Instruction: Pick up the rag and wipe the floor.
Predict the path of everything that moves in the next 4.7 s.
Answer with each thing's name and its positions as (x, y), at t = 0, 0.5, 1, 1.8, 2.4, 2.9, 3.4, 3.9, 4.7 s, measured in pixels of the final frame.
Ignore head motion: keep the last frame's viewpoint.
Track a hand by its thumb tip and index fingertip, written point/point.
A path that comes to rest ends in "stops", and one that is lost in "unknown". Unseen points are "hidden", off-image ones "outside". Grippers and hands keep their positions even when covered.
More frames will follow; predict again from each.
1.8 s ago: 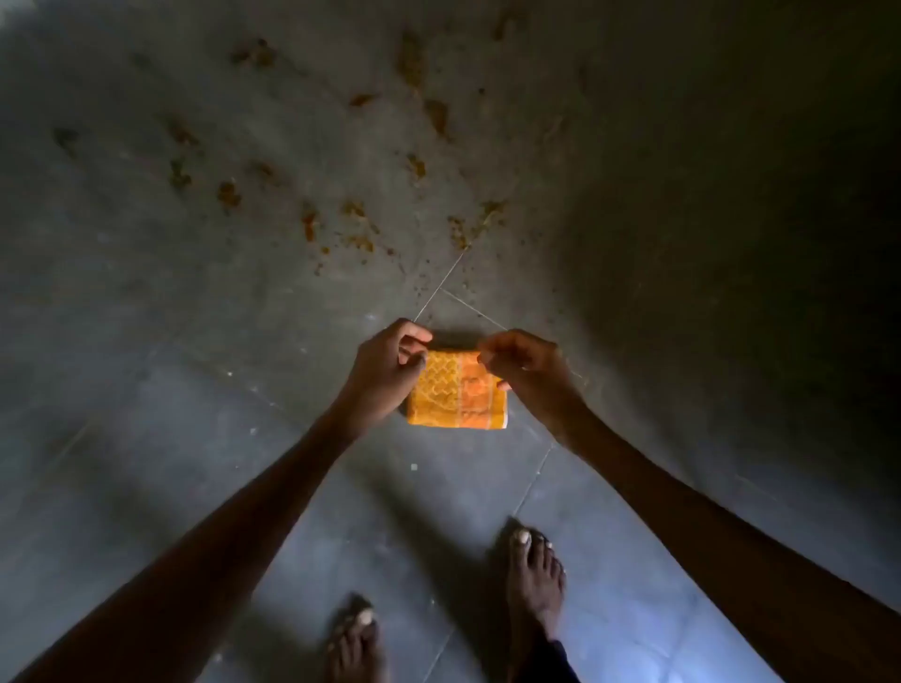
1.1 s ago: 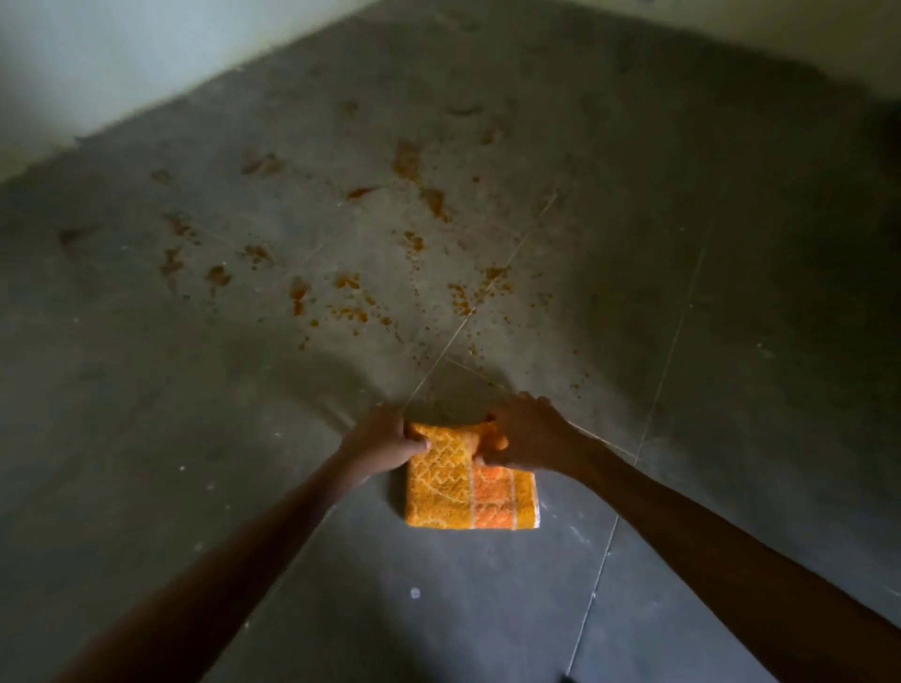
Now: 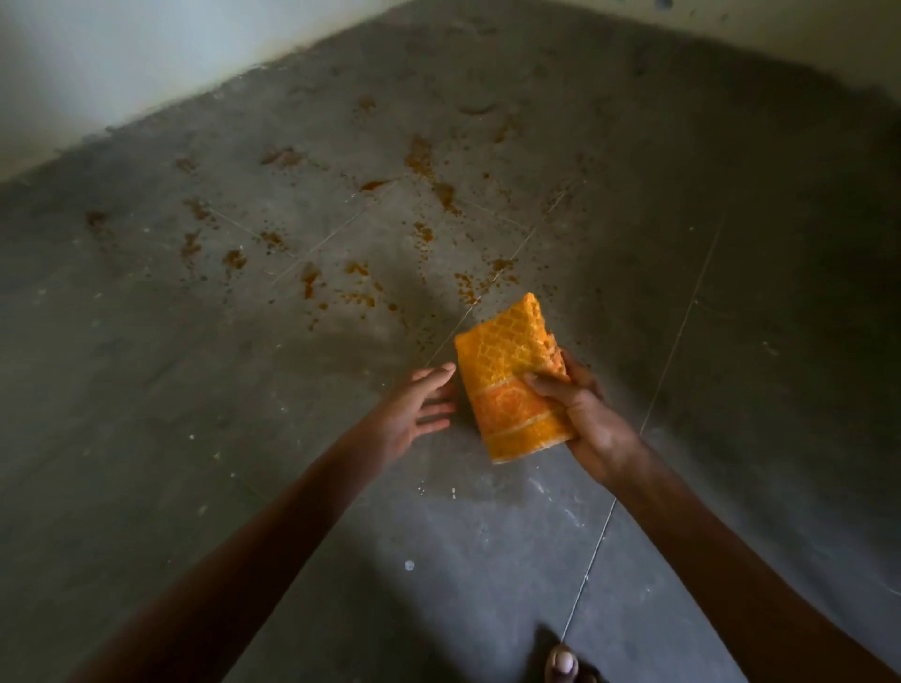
orange patterned rag: (512, 377) (509, 357) (590, 348) (552, 399) (435, 323) (369, 362) (410, 363) (530, 327) (623, 306)
left hand: (456, 369)/(454, 372) (531, 360)/(518, 354) (441, 390)/(409, 363) (411, 409)/(383, 365) (345, 402)/(315, 356) (317, 397)/(293, 355) (318, 392)/(297, 352) (416, 356)/(407, 327) (499, 320)/(483, 287)
right hand: (525, 376)/(529, 343) (563, 338)/(513, 358) (566, 389)/(589, 348) (517, 389)/(542, 350) (392, 322)/(421, 289) (331, 380)/(338, 334) (378, 382)/(375, 337) (498, 325)/(513, 295) (590, 305)/(603, 276)

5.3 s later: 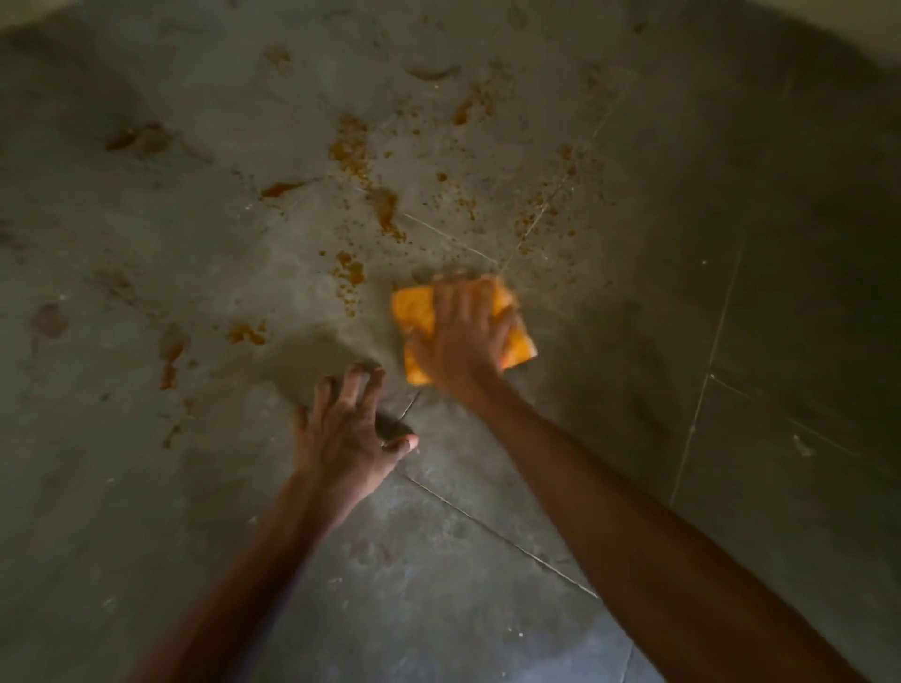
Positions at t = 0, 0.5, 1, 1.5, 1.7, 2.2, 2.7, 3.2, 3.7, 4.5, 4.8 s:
orange patterned rag: (460, 331) (444, 359) (518, 325) (401, 293) (252, 411) (210, 420) (187, 448) outside outside (113, 265) (180, 319)
left hand: (420, 436)/(383, 366) (426, 442)/(378, 367) (401, 452)/(386, 361) (216, 429)/(187, 363) (171, 443)/(118, 362) (124, 467)/(52, 374) (74, 477)/(10, 387) outside outside outside (46, 377)/outside
right hand: (418, 321)/(450, 282) (394, 360)/(415, 314) (470, 299)/(516, 278) (352, 273)/(400, 255) (201, 445)/(197, 379) (163, 463)/(140, 396) (139, 503)/(111, 431) outside outside (44, 275)/(51, 232) (139, 353)/(120, 299)

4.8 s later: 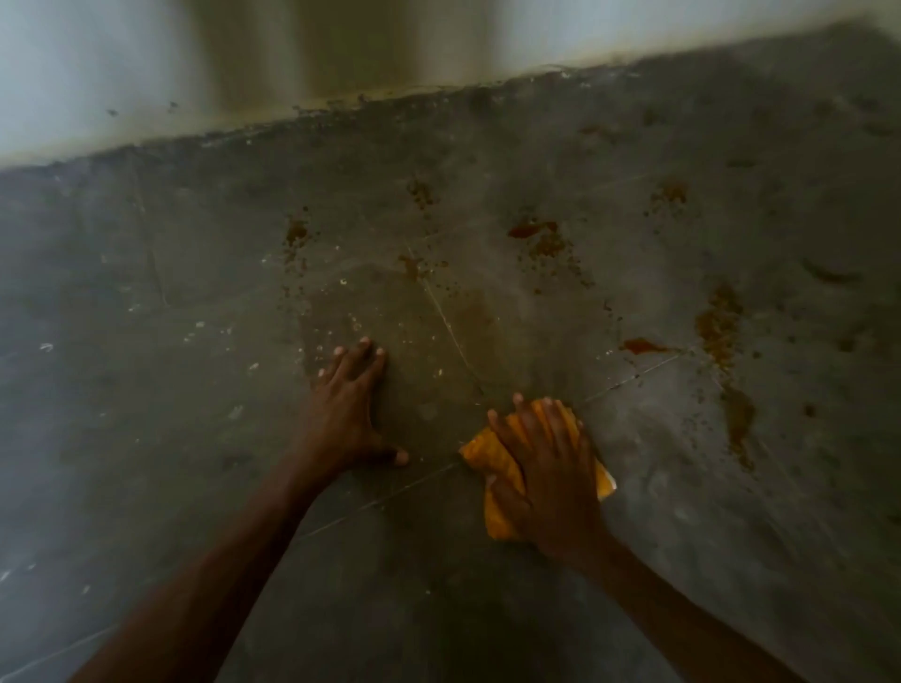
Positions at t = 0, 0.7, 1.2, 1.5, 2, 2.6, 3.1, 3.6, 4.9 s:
orange patterned rag: (536, 468) (613, 402) (649, 493) (777, 489) (847, 557) outside (859, 544) (818, 429) (587, 307)
left hand: (411, 456)/(377, 342) (526, 476)/(522, 367) (564, 513)/(555, 379) (656, 500)/(625, 404) (762, 599)/(764, 487) (770, 607)/(770, 483) (709, 542)/(732, 469) (655, 491)/(679, 428) (488, 341)/(505, 309)
right hand: (486, 475)/(491, 414) (574, 393)/(594, 346) (603, 493)/(619, 436) (732, 454)/(768, 429) (811, 524)/(851, 495) (866, 661)/outside (827, 506)/(855, 477) (784, 392)/(819, 382) (549, 289)/(582, 262)

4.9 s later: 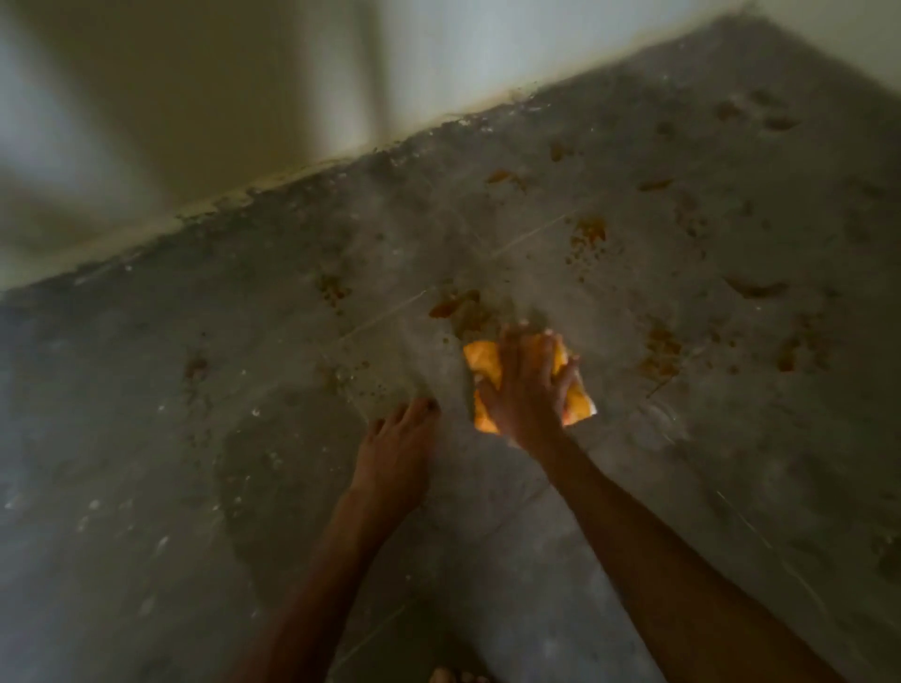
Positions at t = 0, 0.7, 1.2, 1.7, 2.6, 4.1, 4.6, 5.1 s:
orange patterned rag: (527, 384) (443, 415) (317, 444) (196, 414) (294, 381) (483, 342) (501, 340) (504, 285)
left hand: (425, 452)/(439, 409) (350, 429)/(348, 403) (263, 433)/(266, 422) (73, 463)/(41, 423) (114, 418)/(85, 407) (325, 308)/(323, 293) (389, 315)/(376, 278) (401, 325)/(374, 278)
right hand: (483, 375)/(515, 335) (421, 384)/(426, 370) (343, 424)/(345, 415) (154, 466)/(115, 423) (257, 411)/(228, 369) (437, 353)/(442, 312) (453, 349)/(461, 309) (463, 281)/(479, 250)

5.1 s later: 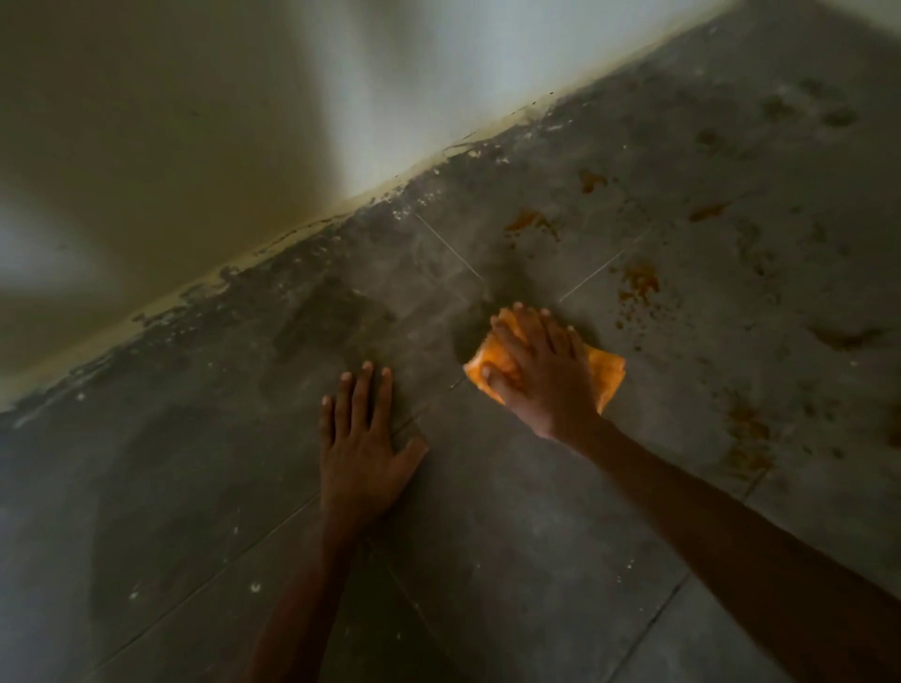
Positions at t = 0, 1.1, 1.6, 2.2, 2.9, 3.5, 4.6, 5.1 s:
orange patterned rag: (543, 368) (758, 467) (763, 351) (691, 452) outside outside outside (891, 447)
left hand: (422, 438)/(382, 374) (716, 412)/(658, 345) (623, 486)/(595, 352) (628, 487)/(594, 347) (765, 524)/(788, 425) outside/(878, 480) (875, 603)/outside (815, 455)/(789, 373)
right hand: (492, 367)/(506, 321) (793, 483)/(896, 450) (718, 324)/(743, 301) (652, 452)/(646, 397) (890, 601)/outside outside outside (854, 421)/(854, 382)

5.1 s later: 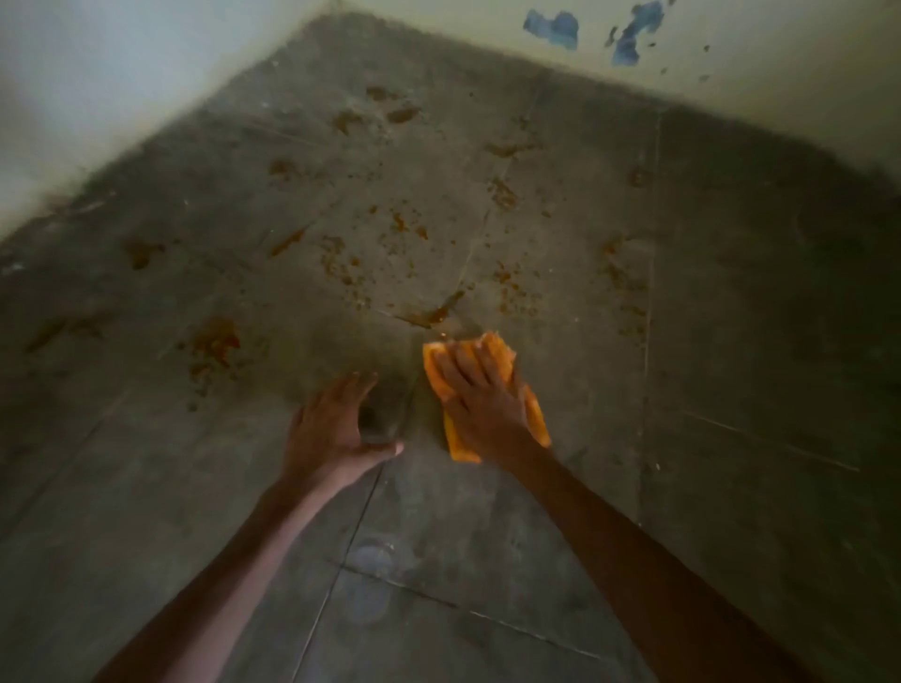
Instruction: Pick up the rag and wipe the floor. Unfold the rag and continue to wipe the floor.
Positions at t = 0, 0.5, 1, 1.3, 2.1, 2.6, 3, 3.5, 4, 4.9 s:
orange patterned rag: (483, 397) (471, 414) (329, 360) (251, 405) (189, 355) (149, 338) (54, 422) (34, 526) (41, 493) (399, 492)
left hand: (405, 448)/(371, 375) (323, 505)/(313, 450) (215, 522)/(186, 469) (142, 523)/(67, 455) (55, 485)/outside (50, 491)/outside outside outside outside (345, 435)/(339, 420)
right hand: (446, 391)/(441, 352) (436, 422)/(423, 380) (288, 363)/(281, 324) (213, 426)/(194, 383) (146, 372)/(120, 334) (121, 351)/(74, 321) (22, 449)/outside outside (20, 513)/(25, 483) (414, 573)/(432, 539)

